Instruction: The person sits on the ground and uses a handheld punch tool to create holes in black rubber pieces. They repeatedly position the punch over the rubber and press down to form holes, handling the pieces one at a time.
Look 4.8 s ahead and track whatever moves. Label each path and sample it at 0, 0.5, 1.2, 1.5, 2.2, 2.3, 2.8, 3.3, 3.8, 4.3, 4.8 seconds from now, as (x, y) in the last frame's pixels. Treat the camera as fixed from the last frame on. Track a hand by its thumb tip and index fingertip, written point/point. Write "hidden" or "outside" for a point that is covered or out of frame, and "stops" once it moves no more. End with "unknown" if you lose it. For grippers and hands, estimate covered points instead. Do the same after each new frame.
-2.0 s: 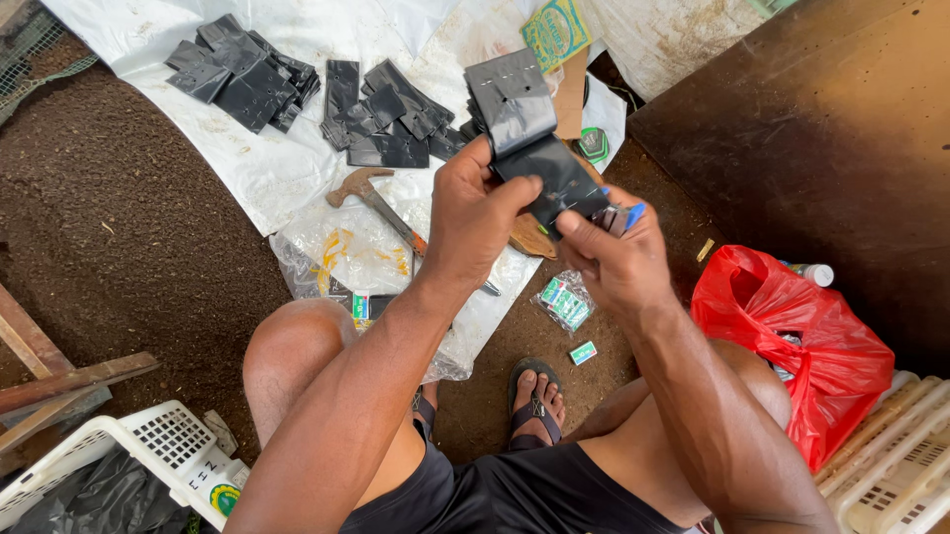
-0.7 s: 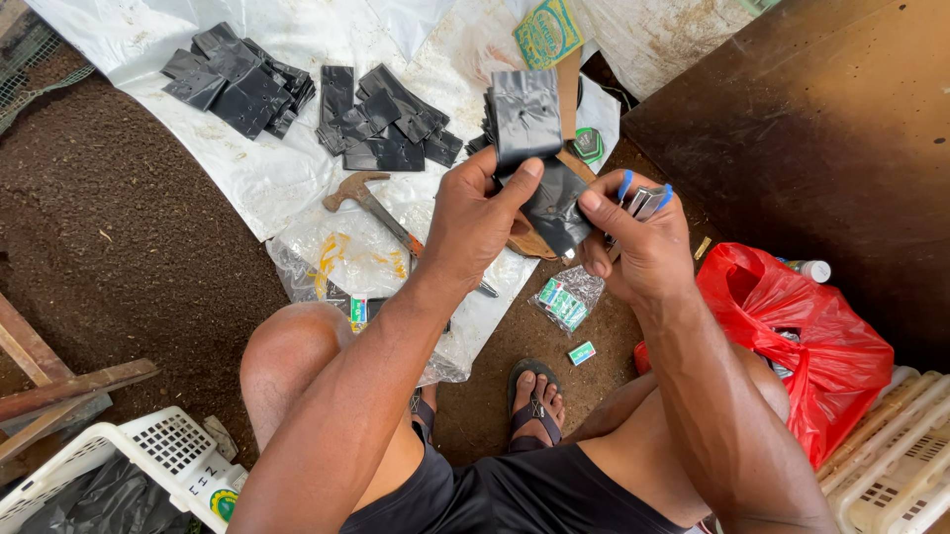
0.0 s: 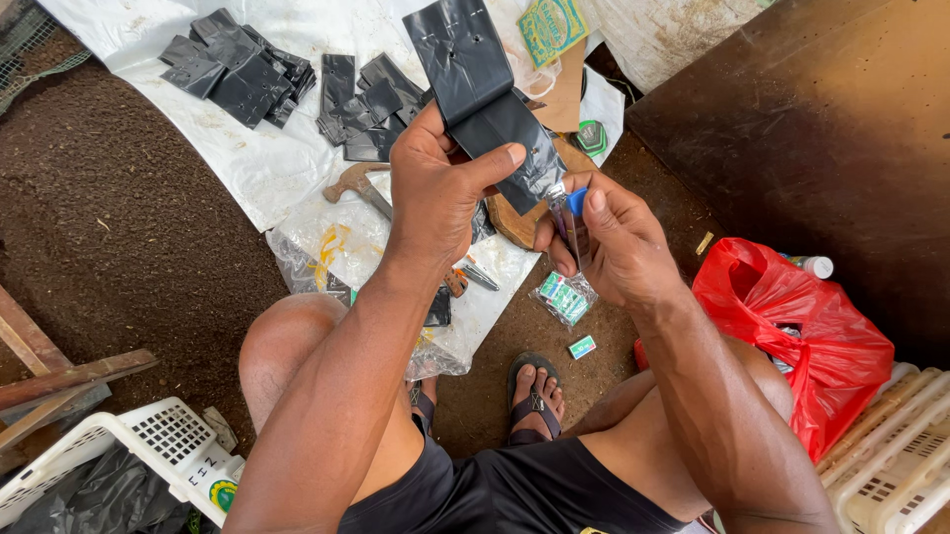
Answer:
bundle of black perforated plastic pieces: (481, 104) (517, 117) (518, 119) (513, 125) (514, 127) (516, 128) (506, 115) (515, 126) (516, 129) (533, 132) (533, 144)
small blue and silver stapler-like punch: (568, 220) (574, 225) (574, 218) (579, 222) (588, 219) (591, 216) (577, 225) (565, 233) (560, 228) (634, 208) (634, 198)
left hand: (518, 151)/(504, 103) (546, 170)/(535, 122) (547, 172)/(535, 124) (546, 174)/(533, 125) (545, 178)/(532, 129) (544, 179)/(534, 131) (536, 164)/(523, 115) (546, 172)/(535, 126) (547, 172)/(536, 130) (535, 196)/(547, 152) (512, 138)/(540, 168)
right hand: (602, 188)/(557, 193) (589, 196)/(554, 196) (585, 193)/(561, 197) (598, 189)/(570, 200) (601, 186)/(578, 198) (598, 184)/(581, 199) (601, 192)/(560, 197) (574, 204)/(552, 213) (562, 204)/(545, 198) (575, 210)/(579, 196) (571, 196)/(589, 190)

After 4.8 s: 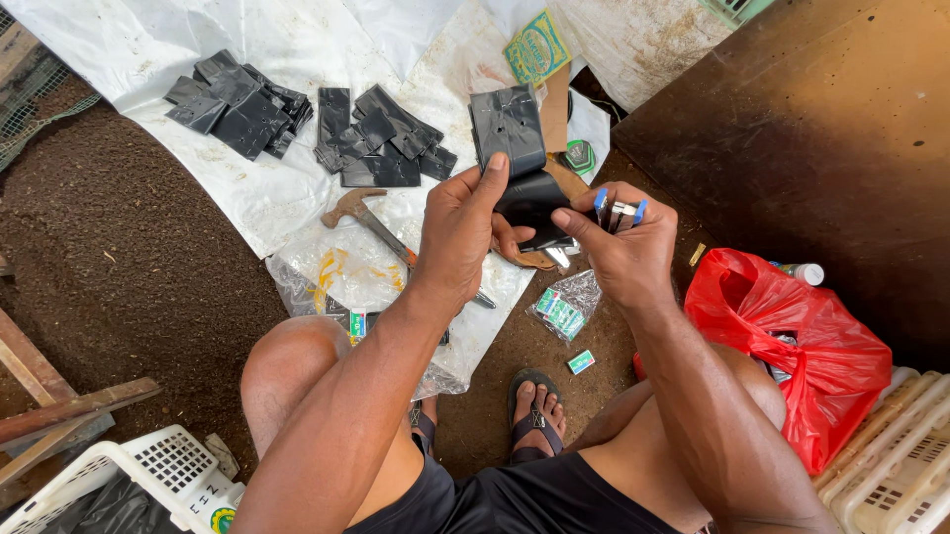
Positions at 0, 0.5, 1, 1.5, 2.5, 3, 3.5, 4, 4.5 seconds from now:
bundle of black perforated plastic pieces: (518, 166) (524, 163) (475, 139) (485, 139) (499, 157) stops
small blue and silver stapler-like punch: (617, 214) (633, 215) (587, 210) (557, 243) (555, 249) (573, 239) (571, 237) (550, 256) (564, 255)
left hand: (497, 162)/(526, 188) (514, 174)/(531, 183) (510, 178)/(496, 134) (515, 184)/(503, 141) (526, 201)/(515, 164) (527, 201)/(515, 162) (525, 197)/(512, 155) (528, 193)/(517, 156) (527, 198)/(518, 164)
right hand: (557, 213)/(575, 207) (578, 199)/(584, 198) (580, 216)/(561, 202) (568, 227)/(540, 214) (557, 231)/(543, 227) (579, 218)/(559, 215) (579, 220)/(557, 216) (553, 241)/(535, 233) (554, 243)/(544, 231)

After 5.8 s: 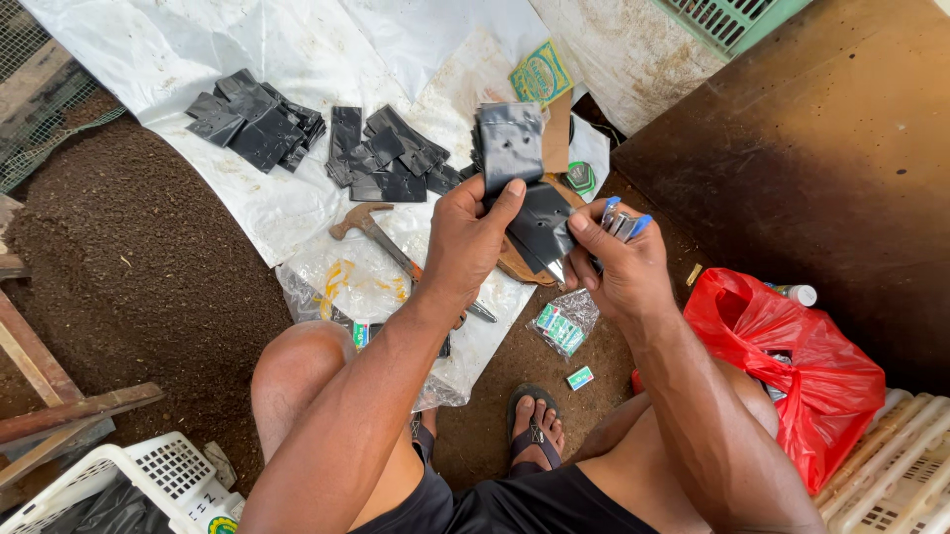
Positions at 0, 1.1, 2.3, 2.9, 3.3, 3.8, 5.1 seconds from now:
bundle of black perforated plastic pieces: (521, 181) (491, 161) (505, 170) (508, 172) (503, 171) (506, 173) (532, 166)
small blue and silver stapler-like punch: (620, 227) (586, 228) (558, 255) (558, 253) (575, 247) (570, 246) (632, 221)
left hand: (522, 186)/(530, 187) (520, 200)/(511, 165) (534, 205)/(524, 174) (536, 206)/(528, 175) (534, 206)/(522, 173) (537, 209)/(526, 177) (532, 222)/(548, 188)
right hand: (578, 217)/(575, 223) (567, 236)/(566, 222) (562, 231)/(543, 233) (559, 228)/(547, 234) (583, 219)/(558, 221) (574, 218)/(561, 226) (582, 221)/(581, 197)

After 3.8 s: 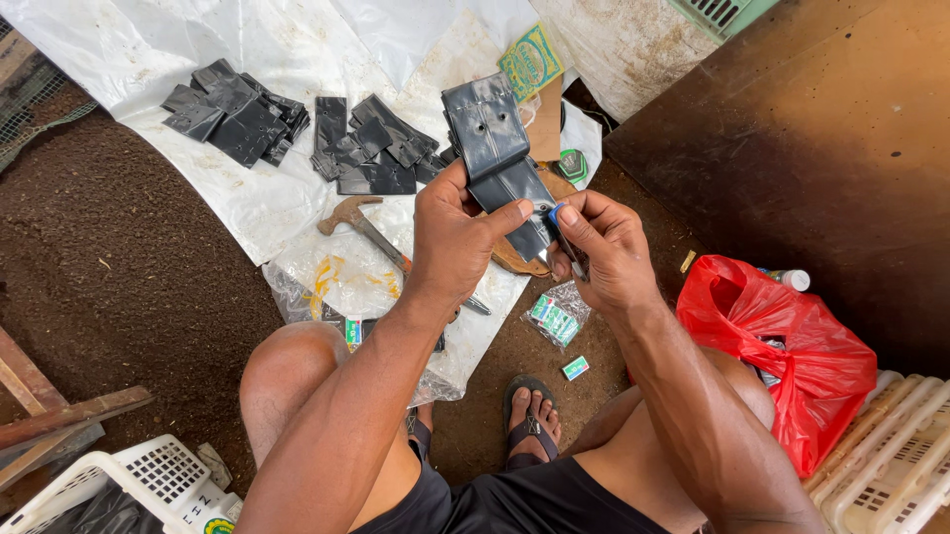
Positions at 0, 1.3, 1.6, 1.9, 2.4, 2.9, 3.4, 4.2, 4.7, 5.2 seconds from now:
bundle of black perforated plastic pieces: (499, 163) (525, 155) (516, 167) (513, 171) (503, 166) (477, 148) (497, 154) (503, 160) stops
small blue and silver stapler-like punch: (566, 237) (629, 211) (611, 211) (599, 216) (612, 217) (553, 252) (562, 245) (558, 242) (576, 236) (573, 235)
left hand: (532, 200)/(520, 167) (526, 213)/(543, 179) (510, 167)/(535, 189) (502, 162)/(525, 189) (529, 197)/(520, 169) (507, 184)/(495, 147) (525, 194)/(516, 163) (529, 199)/(519, 170) stops
right hand: (569, 209)/(556, 218) (578, 212)/(577, 187) (548, 219)/(570, 198) (558, 212)/(566, 223) (570, 218)/(571, 225) (564, 225)/(539, 226) (566, 221)/(541, 214) (560, 219)/(547, 223) (582, 208)/(558, 213) (574, 208)/(561, 218)

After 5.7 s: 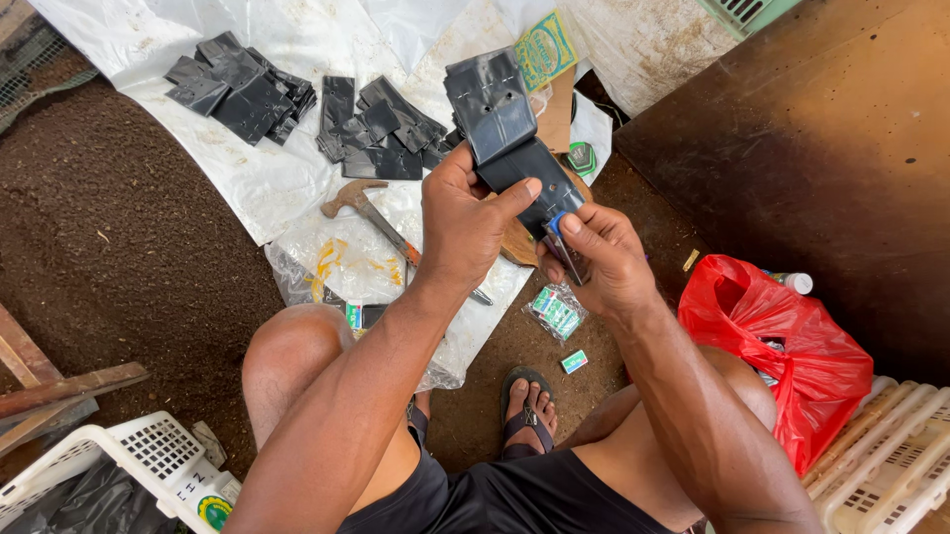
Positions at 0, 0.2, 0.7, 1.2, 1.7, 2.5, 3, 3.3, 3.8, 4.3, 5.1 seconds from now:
bundle of black perforated plastic pieces: (508, 142) (511, 150) (514, 149) (533, 158) (525, 157) (492, 131) (493, 127) (495, 131) (512, 141) stops
small blue and silver stapler-like punch: (564, 245) (561, 247) (557, 246) (630, 195) (614, 210) (591, 217) (561, 230) (568, 238) (574, 239) (573, 238) (589, 230)
left hand: (535, 186)/(524, 147) (538, 188)/(527, 151) (537, 194)/(527, 160) (527, 166)/(543, 184) (515, 158)/(529, 183) (523, 175)/(509, 129) (526, 175)/(512, 133) (526, 176)/(511, 131) (538, 188)/(528, 149) stops
right hand: (571, 217)/(549, 221) (563, 222)/(545, 227) (563, 224)/(544, 225) (575, 206)/(584, 185) (576, 203)/(578, 202) (610, 197)/(576, 195) (578, 215)/(554, 210) (579, 219)/(558, 214) (578, 217)/(560, 215) (570, 216)/(562, 218) (593, 207)/(575, 208)

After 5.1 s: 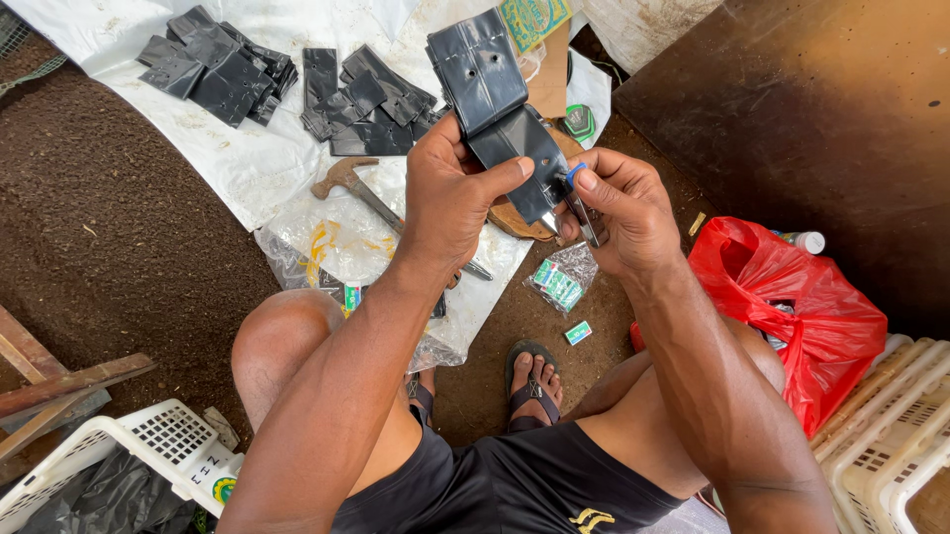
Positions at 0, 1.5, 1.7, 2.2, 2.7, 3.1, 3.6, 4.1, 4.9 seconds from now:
bundle of black perforated plastic pieces: (497, 113) (496, 113) (515, 120) (513, 127) (507, 127) (459, 90) (496, 103) (500, 110) (502, 114)
small blue and silver stapler-like punch: (582, 200) (590, 195) (629, 178) (606, 180) (618, 176) (560, 203) (561, 210) (561, 211) (582, 197)
left hand: (525, 162)/(512, 119) (520, 161)/(515, 122) (524, 176)/(534, 147) (502, 128)/(526, 155) (520, 146)/(525, 139) (496, 134)/(481, 96) (527, 157)/(514, 115) (530, 163)/(518, 127) (530, 163)/(518, 123)
right hand: (585, 176)/(567, 178) (565, 201)/(545, 177) (573, 177)/(575, 157) (554, 182)/(565, 182) (576, 174)/(572, 182) (576, 179)/(548, 174) (568, 189)/(543, 176) (564, 189)/(550, 185) (588, 172)/(567, 168)

